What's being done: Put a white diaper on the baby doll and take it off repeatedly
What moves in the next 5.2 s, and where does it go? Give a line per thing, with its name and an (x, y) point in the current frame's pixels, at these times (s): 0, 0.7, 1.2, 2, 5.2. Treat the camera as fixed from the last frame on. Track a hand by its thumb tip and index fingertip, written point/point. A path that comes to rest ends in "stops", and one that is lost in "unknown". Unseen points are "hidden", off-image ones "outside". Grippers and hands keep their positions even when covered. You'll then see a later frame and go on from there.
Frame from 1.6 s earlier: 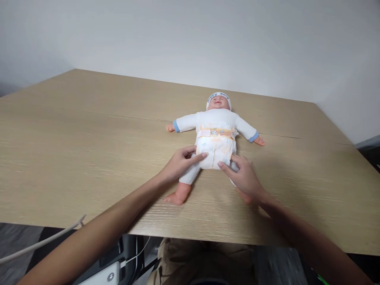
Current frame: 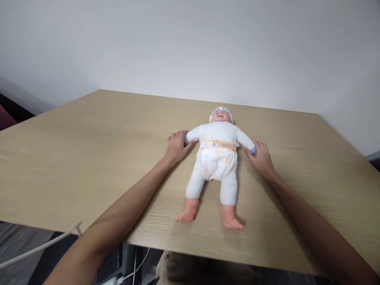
baby doll in white outfit: (218, 147) (249, 188) outside outside outside
white diaper with orange print: (217, 161) (262, 209) outside outside hidden
left hand: (195, 140)/(190, 134) (196, 203)/(195, 184) outside outside outside
right hand: (245, 147)/(247, 139) (261, 172)/(255, 158) outside/(239, 273) outside unknown

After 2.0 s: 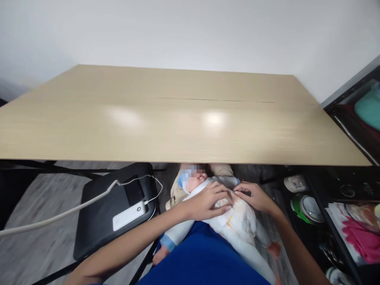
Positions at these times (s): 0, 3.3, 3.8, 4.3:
baby doll in white outfit: (218, 207) (205, 210) (206, 212) (205, 219)
white diaper with orange print: (236, 219) hidden (219, 167) (219, 167)
left hand: (232, 210)/(234, 206) (235, 239)/(242, 221) (237, 243)/(243, 220) (176, 233)/(173, 216)

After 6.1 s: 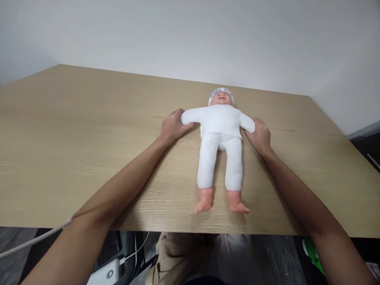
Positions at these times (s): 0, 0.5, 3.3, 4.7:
baby doll in white outfit: (221, 131) (218, 120) (223, 120) (223, 120)
white diaper with orange print: (232, 249) hidden (215, 260) (214, 223)
left hand: (195, 123)/(184, 117) (195, 117)/(186, 109) (213, 268)/(200, 235) (217, 164)/(238, 166)
right hand: (245, 126)/(248, 123) (241, 125)/(246, 116) (241, 282)/(245, 251) (203, 217)/(202, 191)

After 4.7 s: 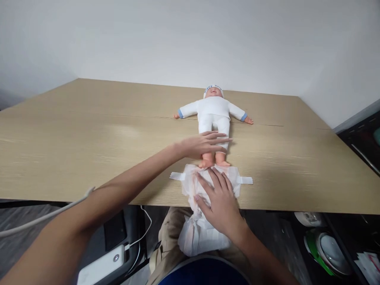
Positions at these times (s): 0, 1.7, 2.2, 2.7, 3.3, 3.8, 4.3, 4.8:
baby doll in white outfit: (213, 113) (204, 105) (210, 106) (213, 109) (213, 114) stops
white diaper with orange print: (207, 202) (209, 143) (207, 141) (210, 141) (210, 141) (210, 141) (209, 141) (212, 122)
left hand: (211, 154)/(228, 155) (220, 111)/(223, 106) (221, 109)/(221, 99) (218, 126)/(224, 116) (196, 139)/(201, 133) (185, 149)/(199, 145) (197, 155)/(199, 149) (201, 109)/(201, 110)
right hand: (197, 196)/(196, 175) (215, 130)/(214, 128) (214, 149)/(210, 138) (224, 135)/(236, 116) (235, 143)/(222, 140) (237, 147)/(225, 146) (224, 151)/(221, 149) (227, 116)/(225, 119)

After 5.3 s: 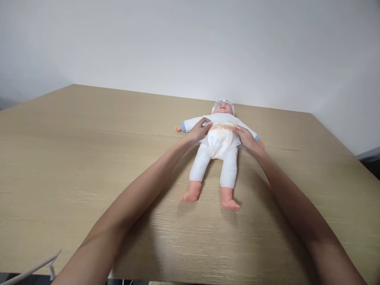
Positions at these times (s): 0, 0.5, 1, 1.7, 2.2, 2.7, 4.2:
baby doll in white outfit: (220, 132) (219, 152) (220, 158) stops
white diaper with orange print: (220, 141) (219, 164) (222, 170) (220, 170) (219, 171) (226, 171) (215, 171)

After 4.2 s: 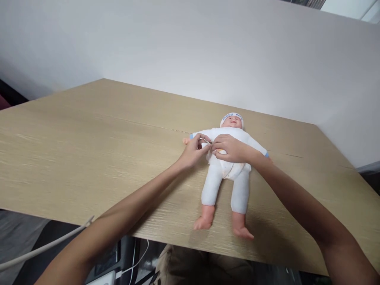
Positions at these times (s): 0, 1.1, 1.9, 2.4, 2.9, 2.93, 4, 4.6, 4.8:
left hand: (212, 145)/(209, 142) (222, 150)/(221, 146) (224, 177)/(217, 170) (225, 172)/(221, 172) (222, 174)/(221, 174) (222, 174)/(221, 174) (225, 172)/(218, 165) (222, 170)/(215, 164) (226, 171)/(221, 169)
right hand: (214, 153)/(212, 154) (228, 144)/(227, 142) (241, 179)/(239, 179) (233, 179)/(232, 174) (230, 184)/(231, 176) (230, 184)/(231, 176) (234, 177)/(237, 176) stops

